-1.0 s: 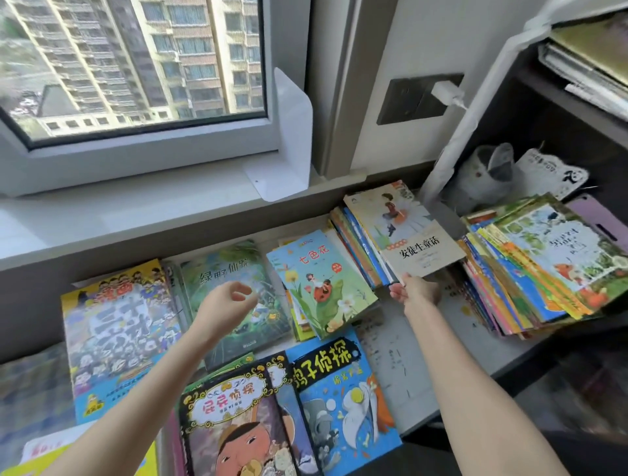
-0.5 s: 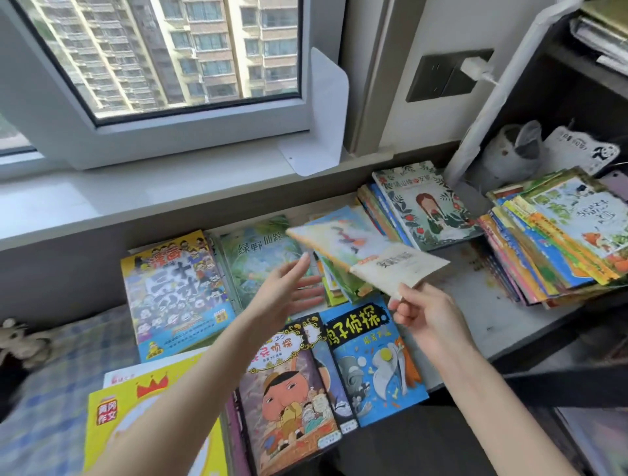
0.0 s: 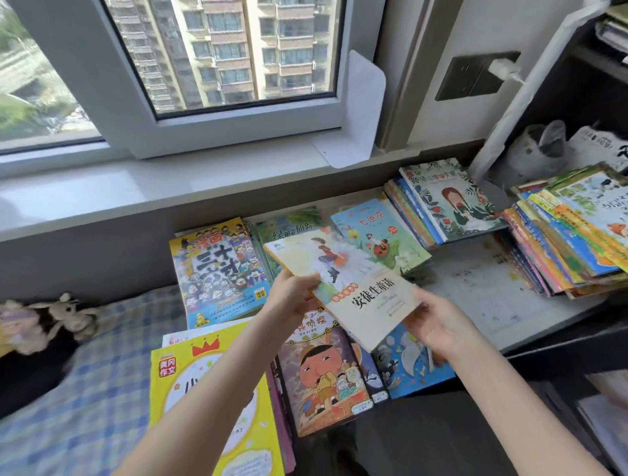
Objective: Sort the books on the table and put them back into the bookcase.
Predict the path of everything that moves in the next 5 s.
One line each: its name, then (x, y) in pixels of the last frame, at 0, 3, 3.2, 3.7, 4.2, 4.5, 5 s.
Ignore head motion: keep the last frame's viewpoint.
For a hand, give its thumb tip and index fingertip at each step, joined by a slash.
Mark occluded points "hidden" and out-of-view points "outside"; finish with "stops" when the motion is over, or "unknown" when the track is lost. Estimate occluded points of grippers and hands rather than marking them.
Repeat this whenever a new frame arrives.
cream Andersen fairy tales book: (343, 285) (488, 300) (483, 293) (475, 284) stops
left hand: (319, 281)/(315, 271) (377, 274)/(364, 238) (377, 274)/(364, 238) (377, 268)/(364, 238) (350, 258)/(340, 241) (345, 262)/(335, 250) (382, 248)/(376, 255)
right hand: (405, 288)/(394, 291) (528, 302)/(522, 306) (517, 293)/(513, 281) (451, 231)/(453, 239) (450, 251)/(455, 250) (440, 229)/(444, 244) (449, 244)/(446, 245)

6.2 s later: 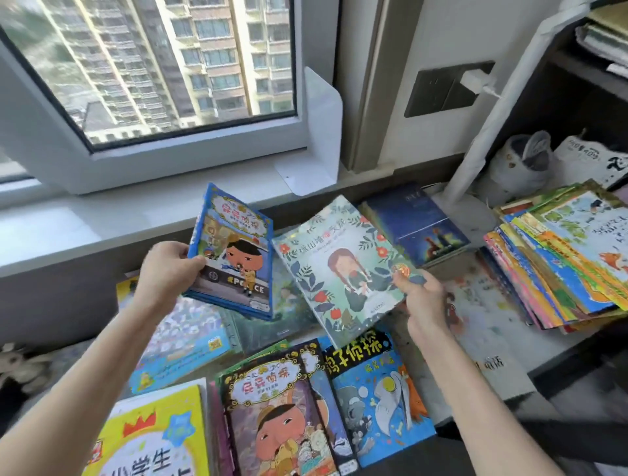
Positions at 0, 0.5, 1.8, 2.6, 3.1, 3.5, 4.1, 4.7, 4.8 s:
cream Andersen fairy tales book: (471, 339) (471, 339) (436, 302) (261, 286) (249, 286) stops
Anne of Green Gables book with red-haired girl: (343, 268) (255, 292) (264, 320) hidden hidden hidden hidden hidden hidden
blue Butt Detective book with police car: (232, 251) (161, 270) (228, 271) (145, 270) (214, 267) (300, 296) (279, 414) stops
left hand: (201, 260)/(203, 265) (122, 295)/(129, 296) (191, 300)/(195, 302) (104, 308)/(110, 309) (170, 301)/(182, 296) (256, 322)/(257, 332) (232, 312)/(236, 312) (297, 262)/(302, 262) (302, 260)/(306, 260)
right hand: (389, 271)/(401, 268) (292, 302)/(299, 300) (465, 310)/(472, 302) (252, 298)/(246, 302) (235, 253)/(237, 264) (317, 287)/(316, 273) (305, 387)/(321, 376) (391, 252)/(429, 229) (391, 252)/(427, 229)

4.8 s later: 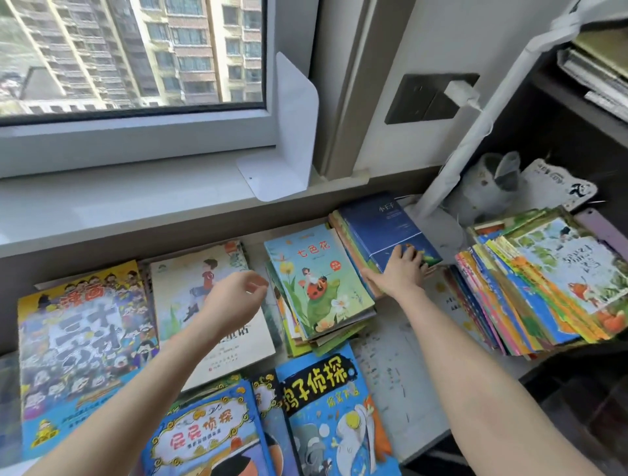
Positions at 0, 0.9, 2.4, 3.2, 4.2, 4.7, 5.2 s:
dark blue Little Prince book: (389, 233) (323, 282) (428, 367) (403, 383) stops
green Bambi book: hidden (270, 264) (265, 324) (368, 340) (444, 356) (441, 365) (441, 365)
left hand: (262, 280)/(267, 278) (307, 258)/(324, 270) (238, 279)/(250, 281) (329, 299)/(331, 302) (319, 330)/(322, 324) (291, 310)/(299, 305) (257, 322)/(265, 319)
right hand: (361, 268)/(400, 244) (309, 348)/(321, 328) (441, 319)/(455, 321) (452, 311)/(464, 321) (452, 325)/(456, 330) (394, 267)/(424, 261) (408, 273)/(434, 276)

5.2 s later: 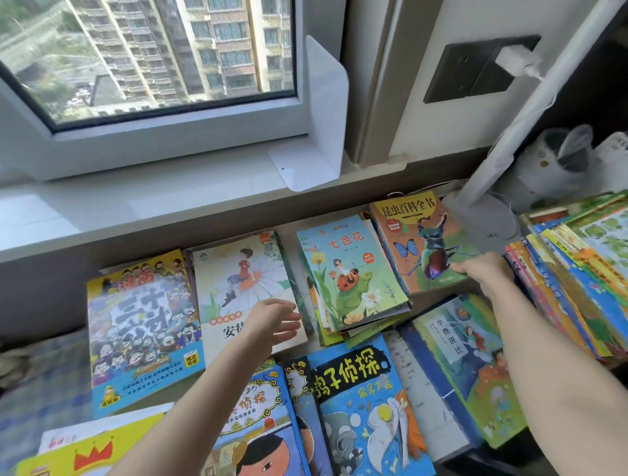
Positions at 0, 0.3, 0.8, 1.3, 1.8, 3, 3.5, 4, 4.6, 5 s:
orange insect encyclopedia: (427, 240) (440, 240) (427, 265) (373, 297) (435, 288) (345, 307) (322, 273) (284, 275) (278, 279) (276, 282)
yellow and blue encyclopedia with girl and flowers: hidden hidden (355, 258) (311, 281) (315, 282) hidden (299, 344) (285, 340) (277, 343) (279, 347)
red Pigeon Detective book: hidden (428, 238) (428, 238) (428, 238) (428, 238) (428, 238) (417, 241) (418, 242) (420, 240) (449, 221)
left hand: (289, 311)/(297, 308) (303, 310)/(309, 308) (387, 266)/(392, 279) (328, 283)/(340, 289) (280, 284)/(295, 293) (329, 288)/(325, 276) (314, 252)/(308, 257) (263, 259)/(267, 266) (252, 259)/(255, 273) (254, 267)/(256, 277)
right hand: (448, 265)/(479, 269) (477, 254)/(492, 253) (466, 272)/(467, 274) (389, 287)/(408, 286) (468, 290)/(468, 286) (398, 257)/(405, 258) (445, 258)/(449, 274) (430, 267)/(441, 273) (430, 262)/(438, 268) (469, 226)/(481, 227)

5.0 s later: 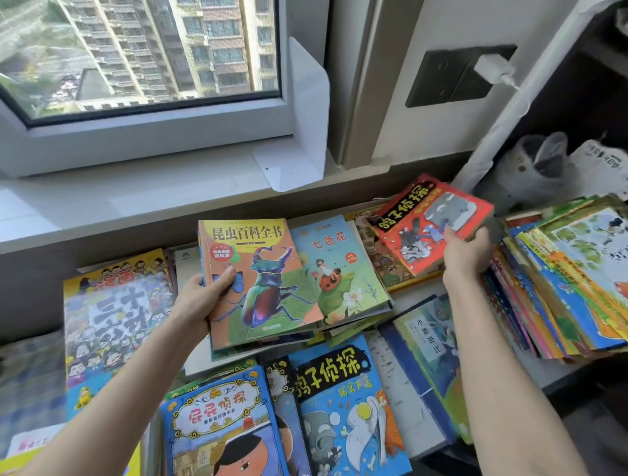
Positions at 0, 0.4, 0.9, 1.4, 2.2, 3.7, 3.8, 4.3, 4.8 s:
orange insect encyclopedia: (258, 282) (214, 282) (186, 308) (202, 318) (252, 273) (131, 287) (131, 293) (191, 288) (231, 258)
yellow and blue encyclopedia with girl and flowers: (260, 346) hidden hidden hidden hidden hidden hidden hidden (169, 248)
red Pigeon Detective book: (430, 223) (427, 300) (365, 424) (355, 417) stops
yellow Butt Detective book: (388, 257) (388, 257) (388, 257) (388, 257) (393, 245) (256, 430) (246, 438) (236, 438) (236, 438)
orange Pigeon Detective book: hidden hidden hidden hidden hidden (385, 268) (385, 268) (385, 268) (397, 246)
left hand: (236, 267)/(238, 276) (187, 278)/(192, 279) (151, 306)/(159, 303) (166, 308)/(171, 314) (228, 259)/(227, 259) (88, 288)/(105, 280) (89, 292)/(105, 283) (155, 280)/(163, 273) (207, 246)/(204, 243)
right hand: (448, 228)/(459, 230) (451, 301)/(464, 302) (389, 457)/(393, 475) (381, 408)/(392, 445) (395, 256)/(407, 273) outside/(277, 468) outside (396, 316)/(395, 318) (407, 269)/(405, 274)

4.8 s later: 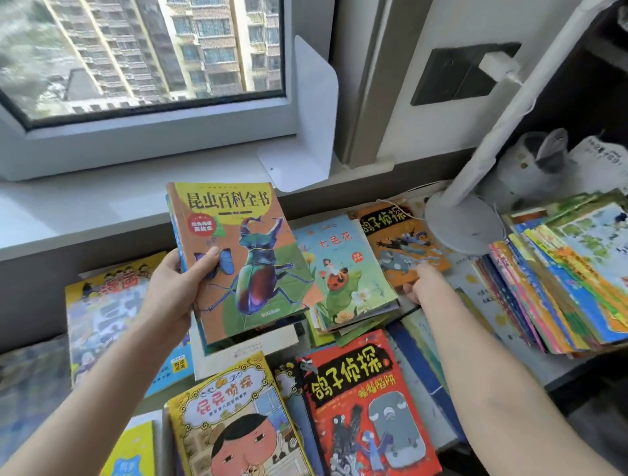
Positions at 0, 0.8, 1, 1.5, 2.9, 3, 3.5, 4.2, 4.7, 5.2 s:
orange insect encyclopedia: (240, 259) (226, 283) (223, 306) (264, 331) (436, 231) (436, 231) (436, 231) (436, 231) (436, 231) hidden
orange Pigeon Detective book: (400, 243) (460, 301) (403, 383) (361, 396) stops
bunch of thin picture books with green fox cover: (599, 245) (599, 245) (599, 245) (599, 245) (599, 245) (599, 245) (624, 264) (600, 254) (460, 242) (337, 280)
left hand: (217, 247)/(213, 244) (215, 256)/(210, 253) (217, 267)/(212, 265) (247, 283)/(247, 276) (372, 251)/(376, 248) (373, 252)/(377, 248) (390, 261)/(393, 260) (401, 277)/(401, 274) (471, 287)/(452, 232) (327, 307)/(310, 287)
right hand: (410, 266)/(409, 271) (484, 326)/(492, 321) (437, 417)/(443, 406) (393, 410)/(390, 427) (443, 270)/(455, 259) (470, 260)/(468, 251) (515, 245)/(584, 222) (529, 225)/(548, 210) (496, 207)/(499, 226) (368, 237)/(412, 226)

